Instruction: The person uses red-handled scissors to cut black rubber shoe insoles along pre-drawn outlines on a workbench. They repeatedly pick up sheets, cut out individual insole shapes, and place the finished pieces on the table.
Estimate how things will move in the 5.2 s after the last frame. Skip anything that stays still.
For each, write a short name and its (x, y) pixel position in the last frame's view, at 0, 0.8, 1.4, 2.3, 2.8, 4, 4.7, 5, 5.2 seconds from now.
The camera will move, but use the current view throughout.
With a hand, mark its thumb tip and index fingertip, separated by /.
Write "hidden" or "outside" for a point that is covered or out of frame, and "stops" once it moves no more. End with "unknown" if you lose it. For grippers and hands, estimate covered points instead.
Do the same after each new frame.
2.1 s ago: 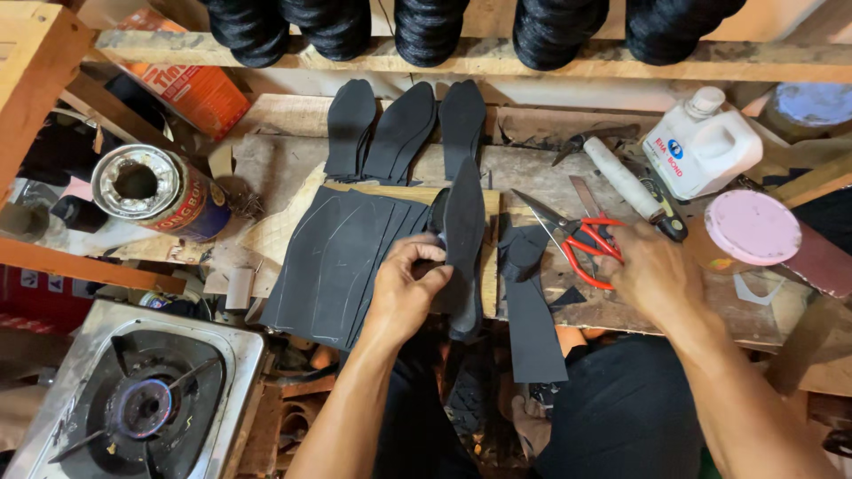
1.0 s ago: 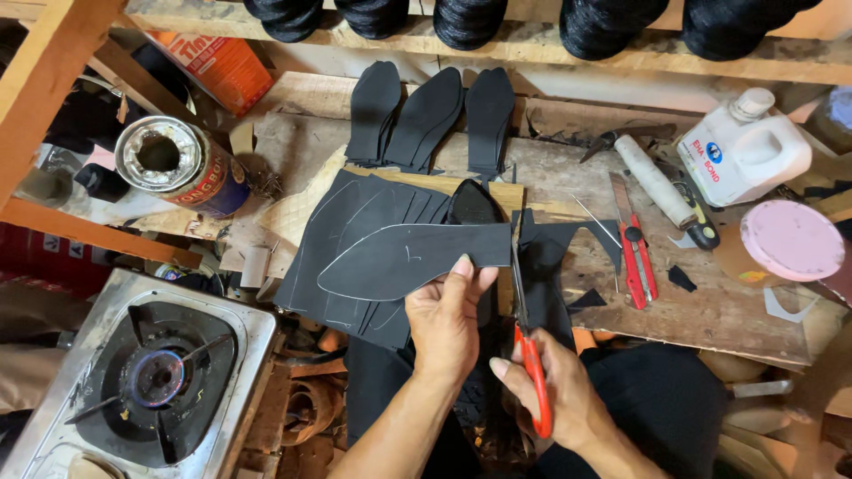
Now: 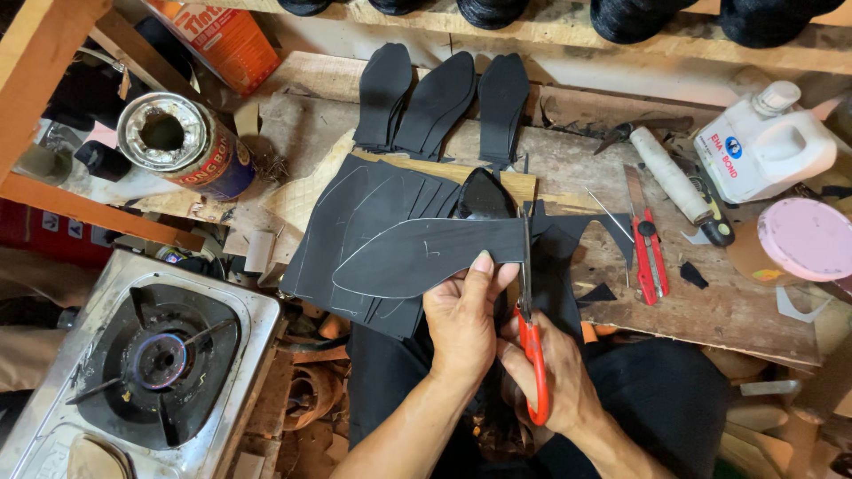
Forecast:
red-handled scissors: (528, 326) (592, 286) (689, 262) stops
cut black rubber insole: (426, 255) (408, 245) (499, 271) (604, 140) (575, 159) stops
black rubber offcut strip: (555, 273) (555, 273) (555, 273) (555, 273) (604, 299) (722, 264) (620, 381) hidden hidden
left hand: (484, 258)/(483, 240) (464, 260)/(469, 253) (525, 325)/(524, 278) (597, 424)/(610, 400) (595, 371)/(598, 354) (599, 356)/(601, 318) (502, 329)/(504, 310) (453, 304)/(449, 289) (403, 277)/(376, 254)
right hand: (505, 349)/(511, 330) (567, 304)/(593, 310) (601, 311)/(604, 285) (656, 176)/(668, 150) (588, 253)/(610, 211) (711, 263)/(710, 251) (651, 395)/(639, 381) (584, 399)/(563, 376) (670, 332)/(670, 313)

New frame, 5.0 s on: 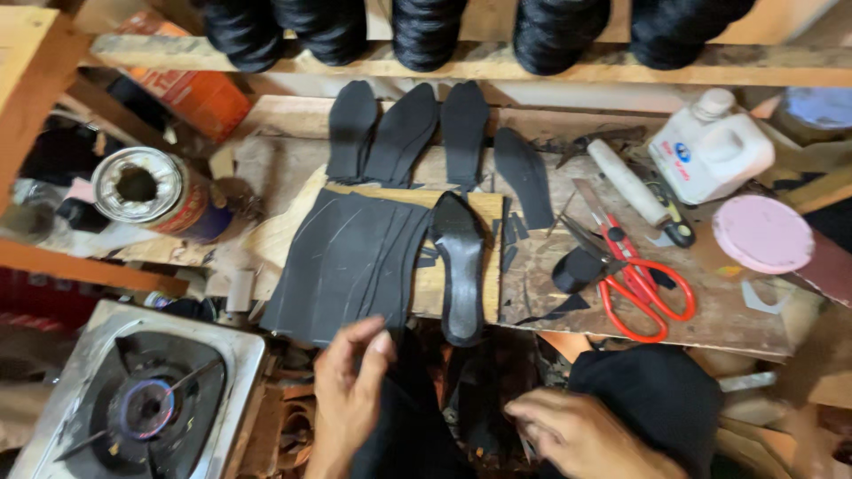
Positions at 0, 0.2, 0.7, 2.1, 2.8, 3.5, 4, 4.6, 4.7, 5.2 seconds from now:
cut black rubber insole: (523, 176) (523, 176) (523, 176) (523, 176) (507, 171) (472, 318) (470, 321) (464, 329) (457, 327) (454, 308)
glossy black shoe sole: (459, 267) (459, 267) (459, 267) (454, 261) (438, 273) (413, 289) (466, 317) (464, 323) (463, 328) (477, 330)
black rubber sheet with drawn outline: (311, 263) (311, 263) (330, 263) (343, 256) stops
left hand: (381, 341)/(379, 324) (327, 317)/(300, 296) (348, 315)/(322, 289) (459, 253)/(413, 216) (401, 285)/(399, 251) (406, 308)/(420, 273) (410, 319)/(421, 292) (410, 318)/(423, 289) (405, 313)/(419, 286) (395, 290)/(415, 277)
right hand: (535, 427)/(512, 404) (608, 347)/(606, 328) (645, 323)/(655, 300) (544, 228)/(570, 225) (506, 180)/(514, 179) (483, 328)/(480, 322) (474, 334)/(473, 330) (470, 340)/(475, 334) (470, 341)/(480, 329) (473, 336)/(466, 326)

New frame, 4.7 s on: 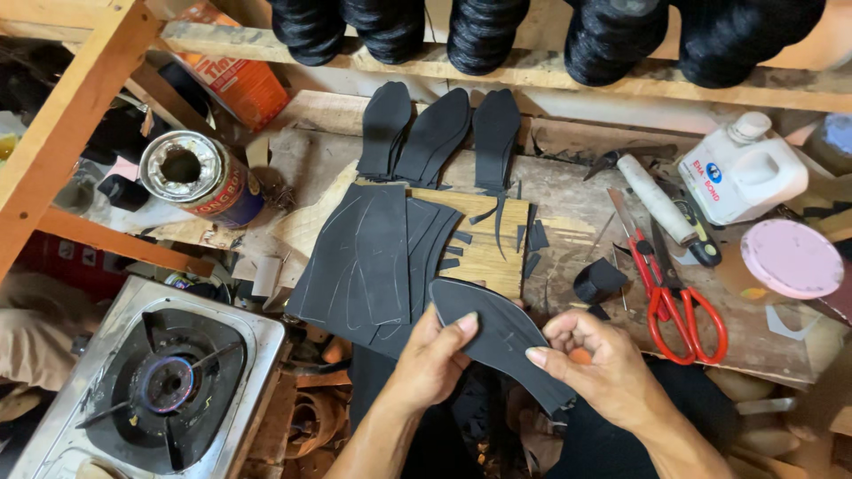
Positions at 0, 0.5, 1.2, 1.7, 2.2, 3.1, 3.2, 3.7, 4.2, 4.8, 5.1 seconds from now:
cut black rubber insole: (499, 338) (495, 318) (496, 309) (498, 307) (502, 309) (483, 295) (483, 295) (501, 284) (563, 260) (540, 254) (505, 257)
glossy black shoe sole: (499, 341) (515, 346) (512, 336) (512, 334) (507, 334) (492, 319) (493, 317) (515, 317) (527, 268) (510, 298) (505, 289)
left hand: (472, 317)/(485, 288) (459, 291)/(478, 278) (452, 280)/(475, 274) (453, 278)/(472, 265) (445, 276)/(470, 273) (444, 262)/(457, 245) (444, 263)/(457, 244) (461, 274)/(481, 259) (522, 330)/(519, 303) (506, 313)/(506, 299) (481, 285)/(498, 285)
right hand: (534, 355)/(542, 342) (537, 349)/(525, 337) (526, 336)/(519, 320) (529, 338)/(521, 318) (530, 337)/(526, 321) (503, 330)/(507, 303) (502, 330)/(507, 303) (531, 315)/(529, 300) (546, 321)/(529, 312) (533, 314)/(525, 298) (524, 297)/(523, 265)

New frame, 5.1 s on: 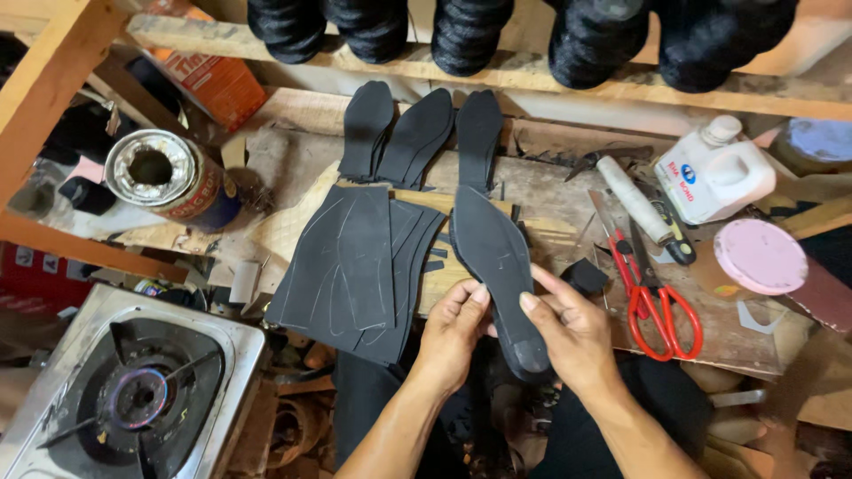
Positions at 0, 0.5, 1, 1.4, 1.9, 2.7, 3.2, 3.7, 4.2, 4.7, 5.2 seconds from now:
red-handled scissors: (654, 293) (654, 293) (654, 293) (650, 278) (666, 299) (668, 328) (576, 375) (563, 389) (564, 383) (571, 384) (572, 391)
cut black rubber insole: (495, 258) (536, 199) (541, 182) stops
glossy black shoe sole: (506, 293) (491, 274) (489, 241) (508, 210) stops
black rubber sheet with drawn outline: (366, 258) (366, 258) (366, 258) (366, 258) (373, 246) (427, 259) (470, 249) (474, 260) (475, 259) (481, 261) (480, 263)
left hand: (483, 290)/(500, 290) (488, 267)/(491, 249) (485, 231)/(467, 195) (388, 246)/(360, 223) (421, 271)/(369, 240) (479, 270)/(463, 237) (526, 302)/(514, 257) (533, 321)/(514, 265) (533, 320)/(508, 260) (540, 323)/(517, 262) (542, 328)/(513, 261)
right hand: (527, 301)/(525, 268) (569, 235)/(577, 214) (568, 200)/(576, 185) (654, 266)/(660, 259) (666, 317)/(684, 304) (662, 357)/(647, 334) (571, 410)/(591, 414) (570, 424)/(568, 410) (565, 417)/(564, 401) (573, 418)/(579, 410) (572, 420)/(586, 419)

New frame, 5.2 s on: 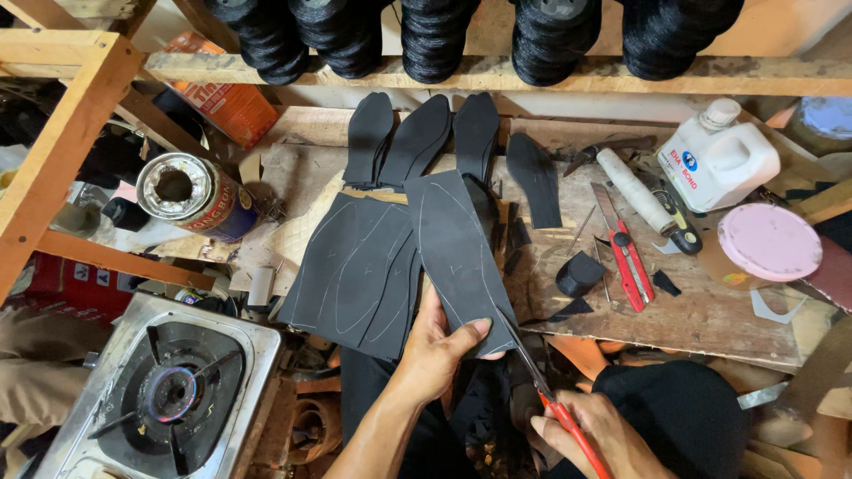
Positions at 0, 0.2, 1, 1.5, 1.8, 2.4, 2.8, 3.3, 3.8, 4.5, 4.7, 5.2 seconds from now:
red-handled scissors: (547, 394) (541, 385) (539, 384) (535, 381) (536, 385) (539, 391) (542, 403) (557, 419) (552, 426) (544, 405) (545, 413) (534, 363)
black rubber sheet with drawn outline: (458, 262) (466, 269) (457, 276) (462, 283) (465, 287) (463, 297) (465, 303) (476, 312) (473, 317) (478, 300) (480, 306) (478, 323)
left hand: (486, 324)/(460, 255) (491, 333)/(470, 272) (473, 318)/(461, 265) (480, 325)/(468, 273) (478, 322)/(470, 277) (474, 322)/(466, 275) (479, 331)/(473, 291) (477, 326)/(469, 285) (475, 331)/(467, 295) (473, 285)/(462, 254) (474, 288)/(464, 257) (479, 304)/(471, 267)
right hand: (539, 424)/(556, 424) (530, 412)/(543, 407) (524, 406)/(549, 409) (517, 397)/(533, 408) (520, 398)/(545, 410) (515, 399)/(527, 401) (517, 408)/(537, 415) (517, 402)/(526, 405) (508, 385)/(513, 389) (507, 356)/(506, 357) (502, 360)/(500, 361) (503, 367)/(504, 365)

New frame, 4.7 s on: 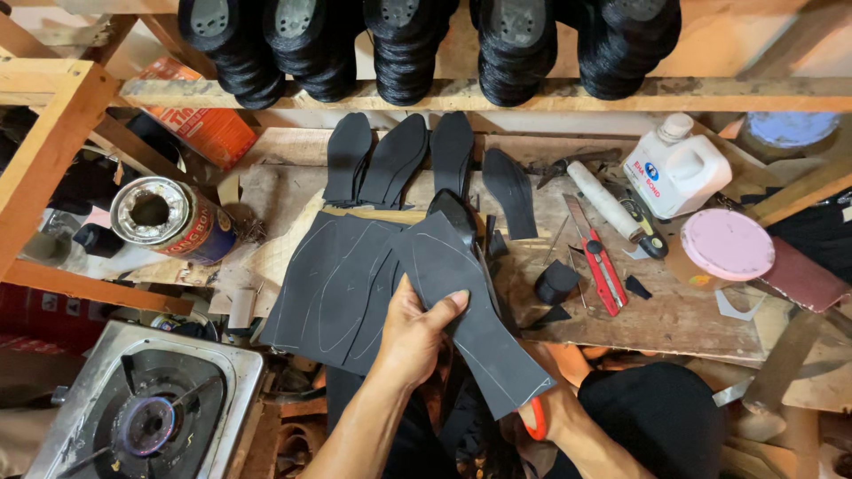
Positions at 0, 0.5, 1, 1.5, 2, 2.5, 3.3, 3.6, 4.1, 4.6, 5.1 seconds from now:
red-handled scissors: (535, 415) (523, 366) (522, 363) (518, 354) (514, 352) (511, 348) (512, 349) (514, 345) (517, 345) (522, 346) (532, 350)
black rubber sheet with drawn outline: (469, 313) (467, 329) (464, 336) (464, 336) (457, 342) (462, 349) (462, 357) (465, 359) (465, 363) (462, 367) (462, 373)
left hand: (463, 295)/(451, 266) (467, 310)/(459, 276) (463, 319)/(457, 281) (460, 303)/(452, 271) (456, 308)/(451, 274) (460, 305)/(457, 274) (465, 316)/(464, 283) (469, 321)/(469, 286) (474, 325)/(475, 286) (477, 334)/(479, 291) (483, 344)/(488, 296)
right hand: (491, 366)/(490, 368) (493, 372)/(493, 370) (518, 385)/(522, 390) (507, 378)/(517, 380) (506, 378)/(521, 392) (498, 371)/(511, 377) (496, 369)/(503, 371) (501, 369)/(496, 364) (506, 367)/(515, 372) (509, 368)/(504, 367) (523, 377)/(541, 382)

